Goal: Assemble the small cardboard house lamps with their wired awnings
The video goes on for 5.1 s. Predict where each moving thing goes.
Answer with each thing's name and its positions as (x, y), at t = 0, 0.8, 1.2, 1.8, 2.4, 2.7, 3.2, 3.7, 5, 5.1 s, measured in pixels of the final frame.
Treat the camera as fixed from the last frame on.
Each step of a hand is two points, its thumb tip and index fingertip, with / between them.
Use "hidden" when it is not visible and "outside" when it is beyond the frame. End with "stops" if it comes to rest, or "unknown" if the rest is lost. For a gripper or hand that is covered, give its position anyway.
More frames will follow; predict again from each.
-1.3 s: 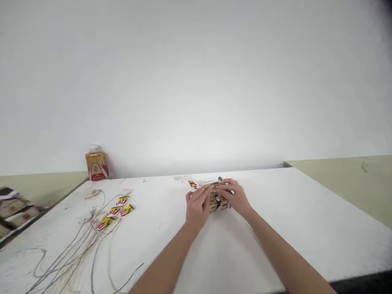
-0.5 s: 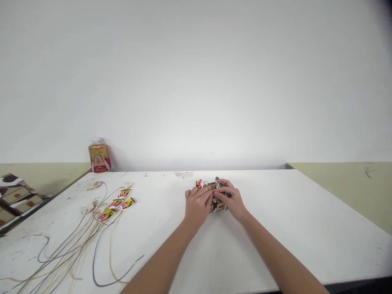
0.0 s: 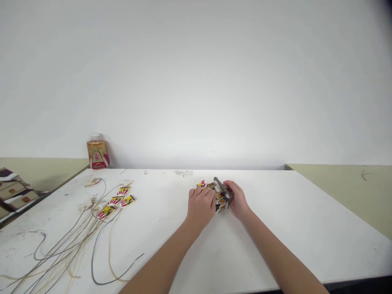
small cardboard house with grey base: (217, 197) (210, 202) (208, 204) (207, 205) (209, 204) (210, 204) (214, 205) (215, 204) (217, 202) (219, 202)
left hand: (214, 194)/(214, 197) (206, 191)/(208, 195) (206, 192)/(209, 198) (207, 193)/(210, 200) (217, 199)/(214, 204) (221, 203)/(215, 203) (223, 202)/(217, 202) (213, 194)/(219, 189) (219, 195)/(214, 178) (220, 194)/(217, 180)
right hand: (226, 182)/(225, 185) (213, 201)/(210, 193) (210, 203)/(208, 195) (210, 198)/(207, 195) (211, 200)/(209, 195) (214, 201)/(212, 197) (218, 204)/(214, 197) (224, 188)/(225, 185) (238, 180)/(238, 174) (237, 180)/(236, 174)

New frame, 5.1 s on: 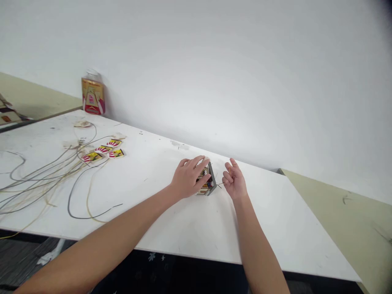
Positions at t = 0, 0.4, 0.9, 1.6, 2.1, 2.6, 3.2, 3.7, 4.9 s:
red-striped yellow awning with wires: hidden hidden (206, 161) (205, 161) (208, 162) (208, 162) (208, 162) (209, 167) (207, 174)
left hand: (208, 174)/(210, 160) (205, 172)/(213, 166) (206, 173)/(212, 169) (205, 174)/(209, 169) (205, 174)/(210, 168) (206, 173)/(208, 160) (207, 173)/(210, 163) (207, 172)/(207, 170) (206, 176)/(206, 172)
right hand: (229, 167)/(230, 160) (215, 178)/(212, 173) (214, 184)/(208, 184) (212, 188)/(208, 188) (214, 190)/(205, 187) (218, 176)/(214, 185) (216, 180)/(216, 159) (213, 181)/(208, 163) (212, 178)/(208, 170)

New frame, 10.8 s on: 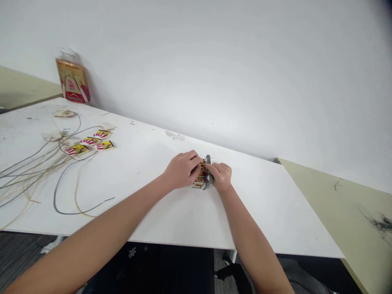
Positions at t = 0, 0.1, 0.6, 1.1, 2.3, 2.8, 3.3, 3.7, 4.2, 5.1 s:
left hand: (199, 166)/(201, 164) (198, 167)/(201, 165) (198, 168)/(203, 162) (200, 168)/(203, 165) (203, 169)/(207, 166) (202, 168)/(209, 164) (201, 168)/(209, 165) (200, 167)/(209, 164) (201, 168)/(210, 163) (202, 170)/(206, 162)

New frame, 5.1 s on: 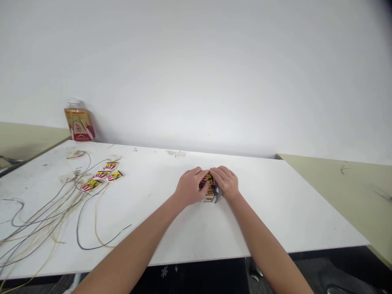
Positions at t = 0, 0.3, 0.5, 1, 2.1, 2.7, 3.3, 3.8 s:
right hand: (216, 175)/(209, 171) (215, 175)/(208, 172) (215, 175)/(208, 174) (214, 176)/(208, 174) (215, 172)/(212, 174) (215, 172)/(209, 171) (214, 174)/(210, 173) (214, 178)/(213, 180)

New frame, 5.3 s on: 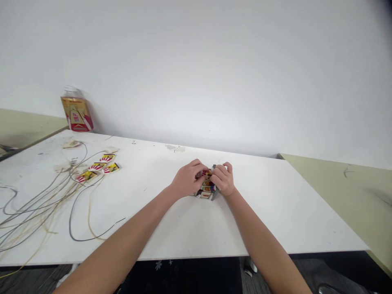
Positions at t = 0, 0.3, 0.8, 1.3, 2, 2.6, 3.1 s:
right hand: (212, 172)/(213, 180) (212, 173)/(212, 180) (213, 172)/(212, 179) (213, 174)/(210, 176) (211, 175)/(208, 176) stops

